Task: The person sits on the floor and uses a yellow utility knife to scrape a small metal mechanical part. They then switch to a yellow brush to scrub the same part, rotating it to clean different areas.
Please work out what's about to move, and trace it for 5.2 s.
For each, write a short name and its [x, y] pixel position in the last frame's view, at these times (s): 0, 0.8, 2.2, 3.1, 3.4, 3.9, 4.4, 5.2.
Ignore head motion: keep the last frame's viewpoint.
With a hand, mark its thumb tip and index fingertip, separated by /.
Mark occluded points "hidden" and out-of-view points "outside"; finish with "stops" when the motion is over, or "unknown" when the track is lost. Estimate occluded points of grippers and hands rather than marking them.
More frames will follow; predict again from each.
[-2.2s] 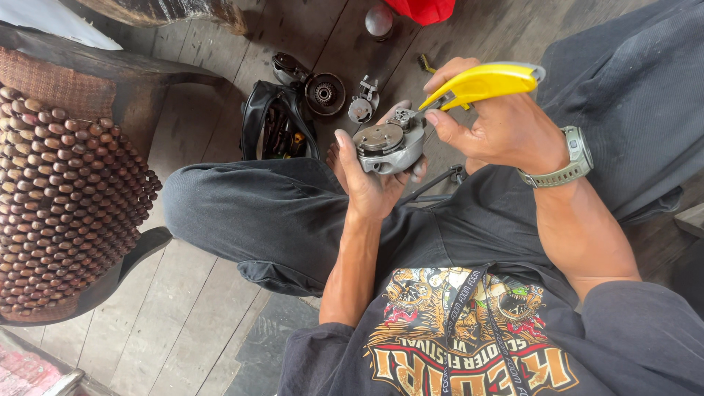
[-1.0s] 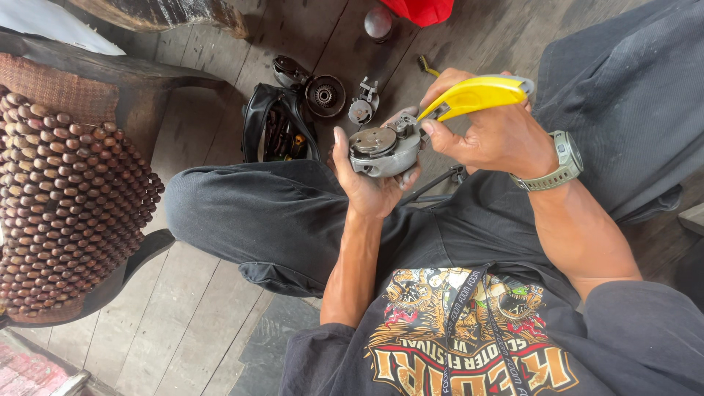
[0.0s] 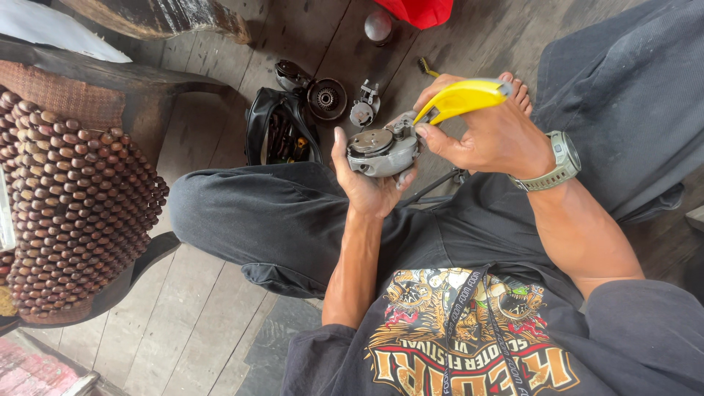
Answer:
yellow utility knife: [460, 97] [464, 98] [460, 88] [458, 86] [457, 86] [473, 76] [458, 93] [452, 97]
right hand: [421, 127]/[427, 121] [425, 125]/[433, 118] [424, 127]/[425, 117] [424, 124]/[425, 114] [421, 123]/[426, 113] [430, 118]/[428, 105] [424, 121]/[430, 117] [420, 122]/[425, 118]

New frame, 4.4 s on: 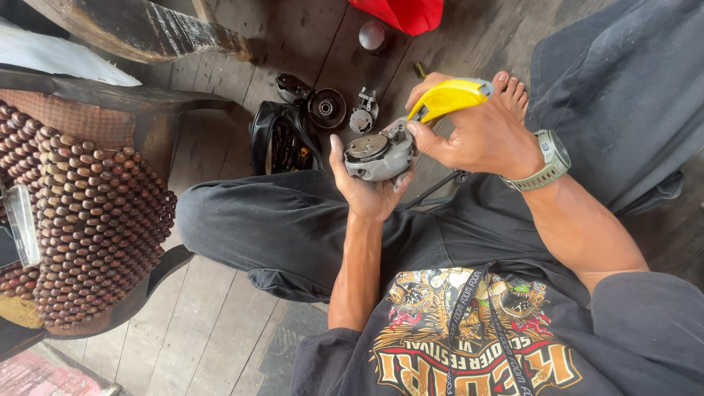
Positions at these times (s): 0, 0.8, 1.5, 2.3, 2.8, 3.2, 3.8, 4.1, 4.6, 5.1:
yellow utility knife: [447, 97] [441, 101] [442, 97] [441, 97] [442, 100] [443, 101] [439, 108] [440, 104] [447, 100] [442, 110]
left hand: [330, 136]/[403, 134] [330, 137]/[399, 135] [330, 139]/[399, 131] [330, 137]/[398, 131] [324, 141]/[399, 121] [324, 142]/[397, 121] [327, 143]/[398, 121] [328, 142]/[397, 120] [314, 139]/[395, 119] [322, 142]/[394, 115]
right hand: [415, 125]/[421, 121] [412, 126]/[416, 122] [413, 127]/[418, 123] [412, 126]/[418, 120] [409, 133]/[402, 113] [412, 133]/[403, 110] [412, 139]/[401, 116] [418, 115]/[416, 97] [412, 138]/[404, 108] [408, 138]/[399, 114]

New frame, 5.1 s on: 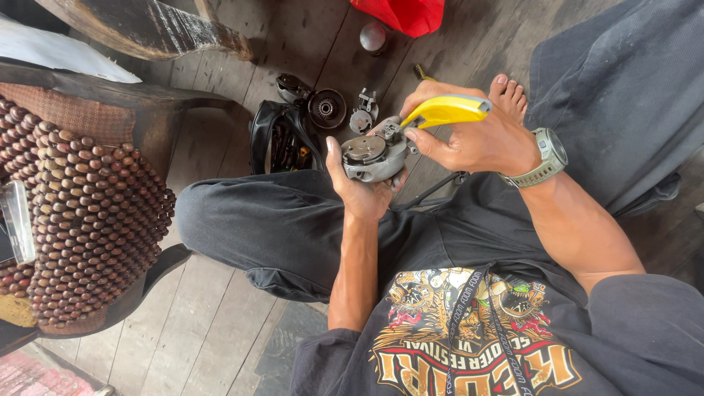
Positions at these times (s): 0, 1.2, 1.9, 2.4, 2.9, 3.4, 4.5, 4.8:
yellow utility knife: [443, 110] [444, 97] [440, 103] [442, 106] [444, 109] [447, 127] [470, 125] [446, 144]
gray metal mechanical part with round plate: [374, 154] [371, 155] [369, 154] [367, 155] [365, 156] [363, 159] [358, 163] [360, 164]
left hand: [323, 141]/[394, 115] [320, 143]/[391, 114] [319, 144]/[388, 112] [318, 146]/[386, 109] [318, 151]/[385, 109] [319, 156]/[380, 107] [319, 170]/[369, 104] [333, 180]/[354, 99]
right hand: [409, 137]/[400, 113] [407, 134]/[400, 103] [406, 138]/[398, 103] [406, 136]/[396, 105] [404, 137]/[396, 111] [403, 143]/[397, 124] [413, 142]/[405, 122] [401, 151]/[392, 129]

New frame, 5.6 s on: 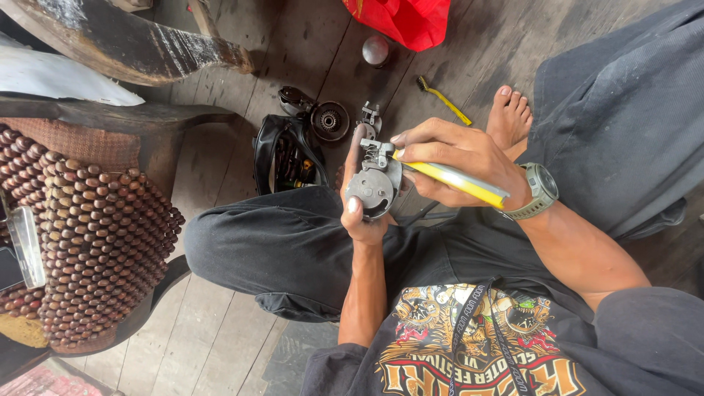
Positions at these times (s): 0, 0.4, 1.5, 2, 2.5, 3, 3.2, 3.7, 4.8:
yellow utility knife: [451, 177] [483, 148] [449, 148] [459, 137] [456, 133] [452, 141] [452, 146] [456, 141] [450, 138]
left hand: [357, 202]/[359, 126] [340, 190]/[363, 124] [352, 191]/[366, 131] [341, 186]/[367, 128] [339, 183]/[372, 129] [338, 183]/[373, 128] [335, 185]/[373, 131] [329, 180]/[378, 132] [338, 177]/[383, 132]
right hand: [407, 175]/[400, 164] [429, 154]/[425, 136] [408, 157]/[400, 142] [415, 148]/[409, 135] [419, 151]/[410, 138] [413, 155]/[404, 144] [411, 159]/[403, 148] [410, 157]/[404, 143] [414, 158]/[403, 142]

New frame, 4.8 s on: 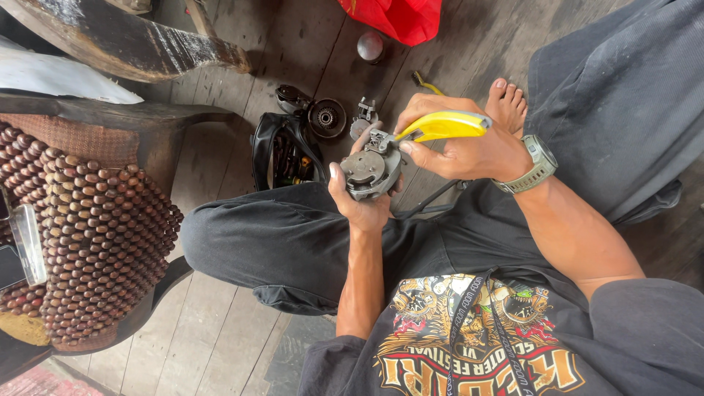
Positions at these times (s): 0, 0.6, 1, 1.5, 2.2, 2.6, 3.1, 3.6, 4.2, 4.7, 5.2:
yellow utility knife: [442, 125] [440, 126] [440, 130] [441, 138] [433, 48] [388, 107] [391, 105] [401, 102] stops
gray metal mechanical part with round plate: [371, 166] [381, 168] [379, 167] [377, 168] [350, 158] [342, 158] [347, 159] [350, 160] [346, 158] [360, 157] [362, 155]
yellow brush: [432, 88] [432, 88] [432, 88] [432, 88] [432, 88] [432, 88] [432, 88] [407, 119] [299, 132] [379, 126] [361, 155]
left hand: [332, 167]/[377, 123] [346, 167]/[385, 125] [346, 167]/[385, 126] [343, 168]/[383, 126] [336, 169]/[329, 118] [341, 176]/[315, 122] [324, 164]/[322, 117] [331, 168]/[328, 120] [356, 163]/[338, 135] [391, 157]/[352, 135] [395, 150]/[355, 130]
right hand: [406, 146]/[395, 130] [413, 149]/[398, 133] [412, 150]/[397, 133] [411, 147]/[397, 135] [427, 69]/[427, 67] [417, 121]/[414, 103] [416, 104]/[423, 95] [438, 100]/[443, 84] [384, 49]/[389, 52] [406, 110]/[409, 91] [396, 151]/[403, 139]

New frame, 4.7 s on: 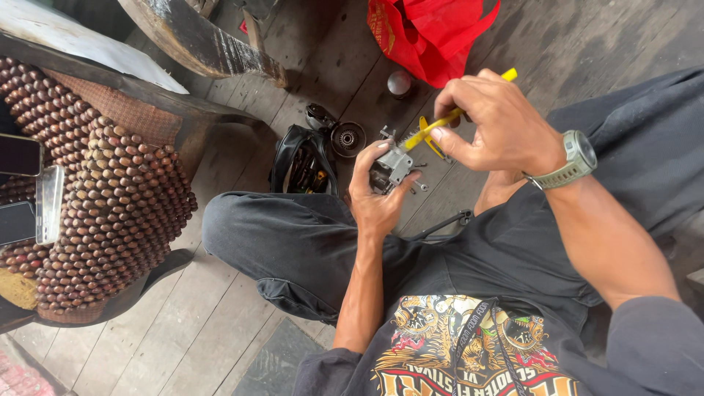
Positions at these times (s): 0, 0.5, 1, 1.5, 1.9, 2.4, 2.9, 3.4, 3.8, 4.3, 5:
yellow brush: [453, 114] [413, 96] [416, 95] [423, 93] [425, 76] [430, 79] [417, 84] [417, 90] [404, 105] [411, 107] [411, 115]
right hand: [439, 132]/[445, 117] [424, 168]/[431, 158] [422, 173]/[434, 169] [423, 170]/[436, 169] [430, 150]/[446, 151] [430, 149]/[446, 152] [428, 151]/[442, 154] [430, 154]/[443, 157] [424, 170]/[435, 171] stops

